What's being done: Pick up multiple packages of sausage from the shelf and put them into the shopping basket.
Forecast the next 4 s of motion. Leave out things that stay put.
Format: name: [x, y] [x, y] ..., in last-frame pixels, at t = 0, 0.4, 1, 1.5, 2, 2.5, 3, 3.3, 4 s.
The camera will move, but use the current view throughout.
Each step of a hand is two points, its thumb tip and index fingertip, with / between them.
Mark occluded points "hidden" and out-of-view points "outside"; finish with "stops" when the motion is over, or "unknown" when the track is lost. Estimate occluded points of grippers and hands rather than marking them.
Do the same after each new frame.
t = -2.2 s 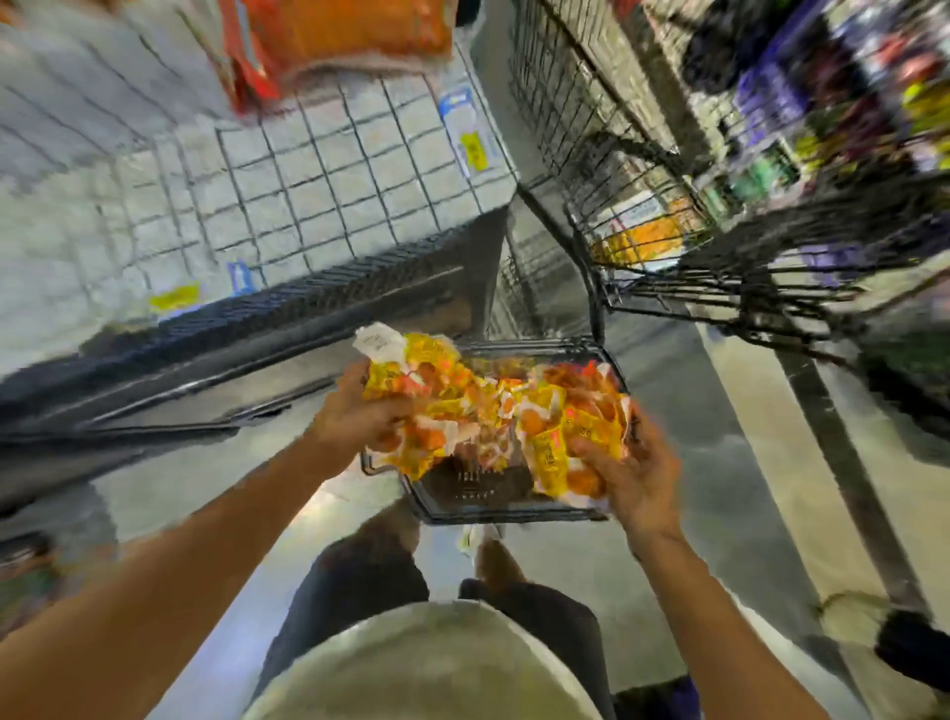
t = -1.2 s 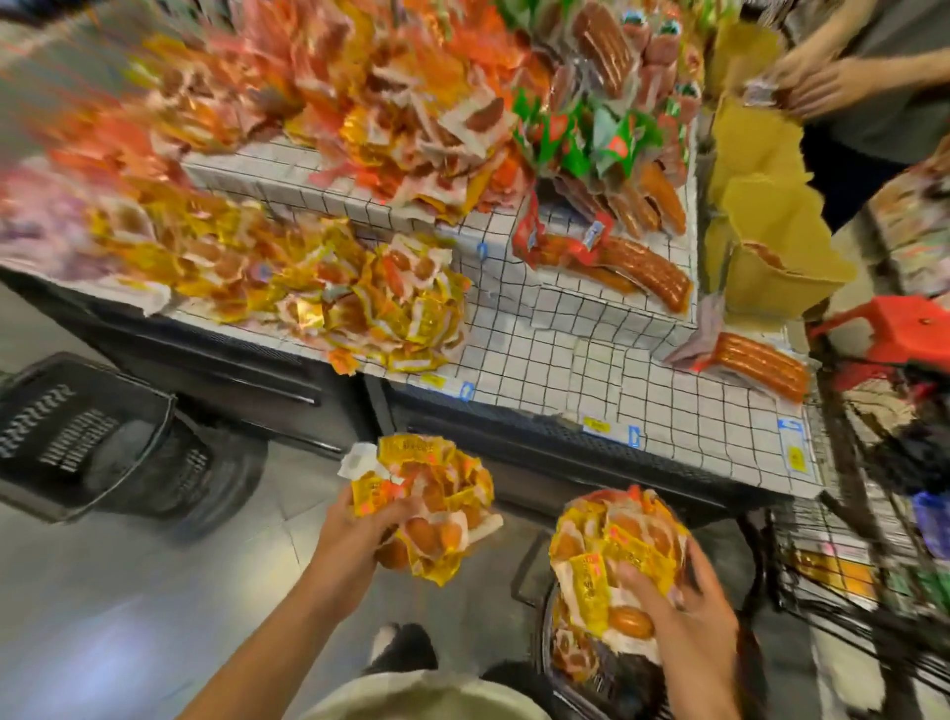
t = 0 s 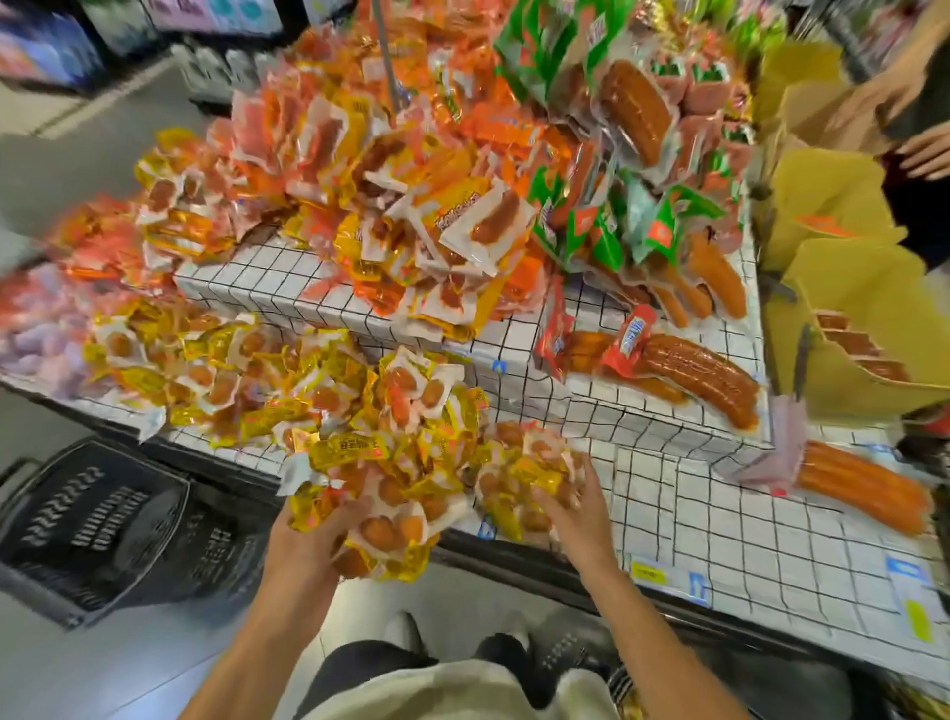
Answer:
mesh bag of yellow sausage packets: [377, 502] [388, 465] [448, 458] [541, 481] [542, 448] [528, 454] [533, 466] stops
mesh bag of yellow sausage packets: [527, 478] [520, 478] [540, 451] hidden hidden hidden hidden hidden hidden
left hand: [370, 506]/[362, 470] [378, 456]/[367, 421] [432, 454]/[415, 410] [524, 468]/[509, 454] [554, 496]/[555, 438] [515, 485]/[513, 437] [495, 534]/[515, 468] [438, 603]/[472, 551] outside
right hand: [533, 487]/[573, 444] [512, 534]/[574, 467] [565, 483]/[604, 448] [585, 461]/[594, 446] [563, 456]/[590, 424] [535, 479]/[567, 435] [542, 547]/[590, 506] [517, 675]/[554, 628] outside

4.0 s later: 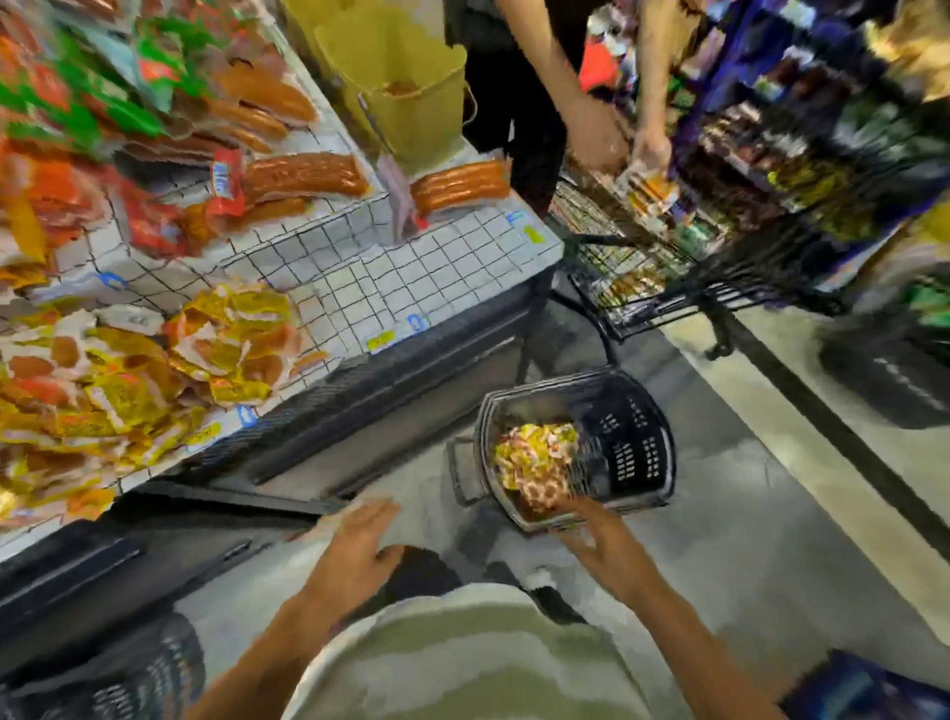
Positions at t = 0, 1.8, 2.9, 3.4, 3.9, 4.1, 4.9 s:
mesh bag of yellow sausage packets: hidden [533, 446] [524, 447] [523, 450] [527, 449] [528, 445] [534, 385]
mesh bag of yellow sausage packets: hidden [561, 438] [554, 441] [557, 441] [577, 451] [588, 444] [643, 374]
left hand: [395, 551]/[393, 510] [531, 462]/[518, 432] [538, 465]/[520, 451] [536, 465]/[527, 461] [526, 456]/[525, 446] [530, 449]/[524, 437] [541, 382]/[524, 377]
right hand: [565, 543]/[561, 511] [562, 487]/[558, 473] [546, 439]/[567, 438] [559, 438]/[572, 440] [585, 453]/[587, 453] [594, 450]/[596, 448] [649, 375]/[648, 370]

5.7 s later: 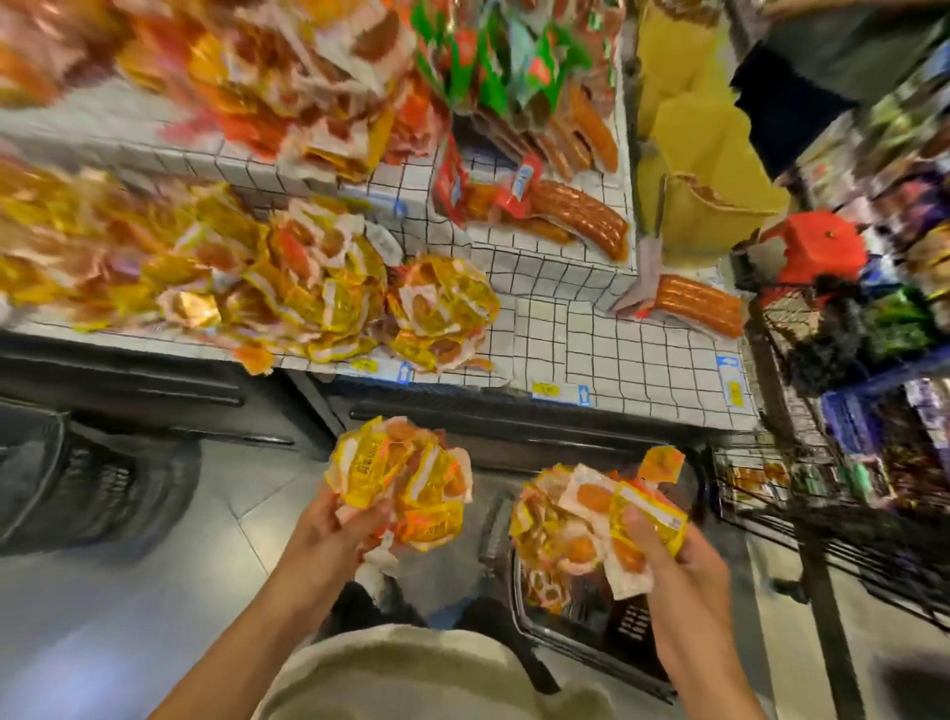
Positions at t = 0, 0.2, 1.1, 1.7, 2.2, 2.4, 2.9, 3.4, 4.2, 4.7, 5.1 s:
mesh bag of yellow sausage packets: [401, 481] [361, 430] [438, 277] [434, 287] [433, 292] [433, 292] [433, 292] [433, 292] [433, 292] hidden hidden
mesh bag of yellow sausage packets: [594, 523] [558, 465] [610, 329] [559, 308] [540, 330] [529, 327] [530, 329] [531, 339] [531, 339] [531, 339] hidden
left hand: [395, 506]/[390, 465] [345, 444]/[346, 417] [413, 253]/[402, 250] [459, 299]/[469, 260] [458, 297]/[468, 261] [458, 295]/[466, 263] [452, 310]/[463, 256] [420, 329]/[439, 297] [513, 649]/[542, 597] [551, 572]/[564, 554] [559, 563]/[564, 547]
right hand: [632, 520]/[632, 495] [609, 455]/[610, 438] [635, 302]/[635, 299] [587, 283]/[585, 277] [525, 342]/[584, 322] [493, 338]/[557, 314] [508, 343]/[551, 316] [495, 437]/[527, 406] outside [642, 709]/[659, 699] [608, 638]/[617, 625]

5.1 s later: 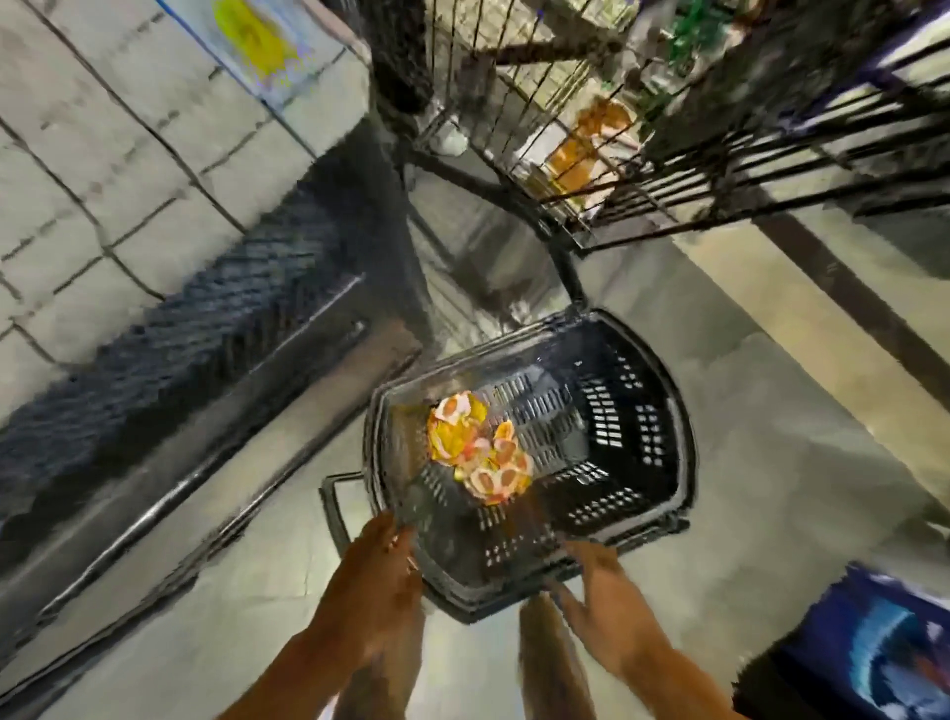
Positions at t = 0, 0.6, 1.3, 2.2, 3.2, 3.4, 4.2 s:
mesh bag of yellow sausage packets: [457, 428] [457, 428] [457, 428] [473, 431] [468, 458] [467, 466] outside
mesh bag of yellow sausage packets: [496, 468] [496, 468] [494, 473] [541, 441] [566, 457] [573, 462] outside
left hand: [416, 571]/[416, 522] [478, 496]/[473, 468] [467, 473]/[454, 437] [489, 439]/[448, 412] unknown
right hand: [552, 584]/[555, 537] [510, 480]/[527, 453] [498, 478]/[509, 468] [521, 449]/[560, 427] unknown

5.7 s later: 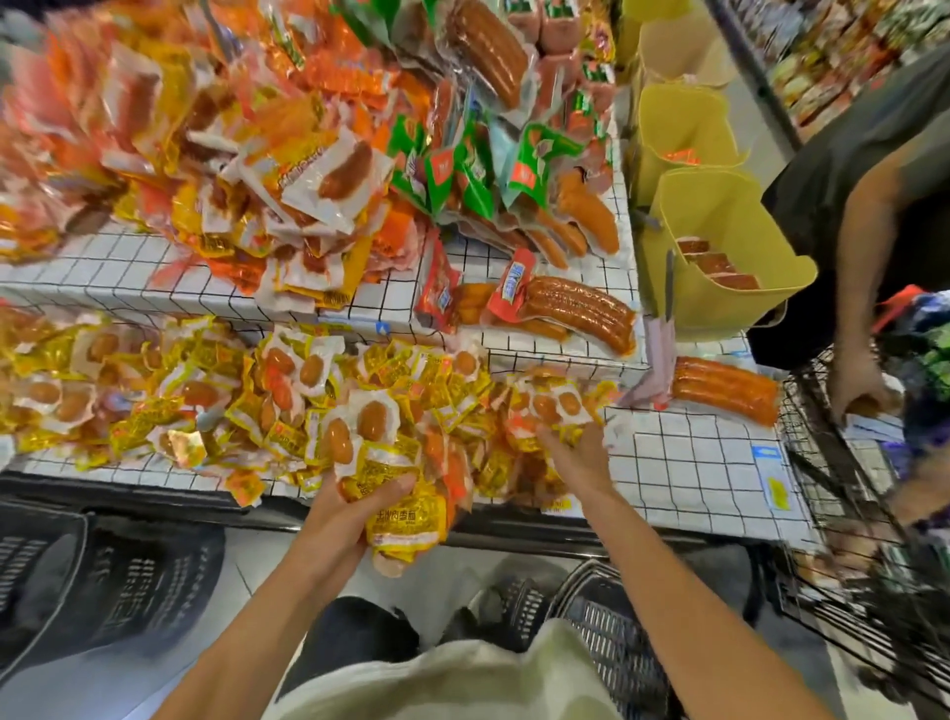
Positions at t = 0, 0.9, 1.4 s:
mesh bag of yellow sausage packets: [393, 478] [462, 417] [524, 411]
mesh bag of yellow sausage packets: [549, 416] [568, 421] [597, 408]
left hand: [406, 486]/[396, 439] [484, 419]/[469, 388] [547, 412]/[523, 367]
right hand: [535, 419]/[567, 405] [542, 454]/[550, 419] [546, 432]/[571, 390]

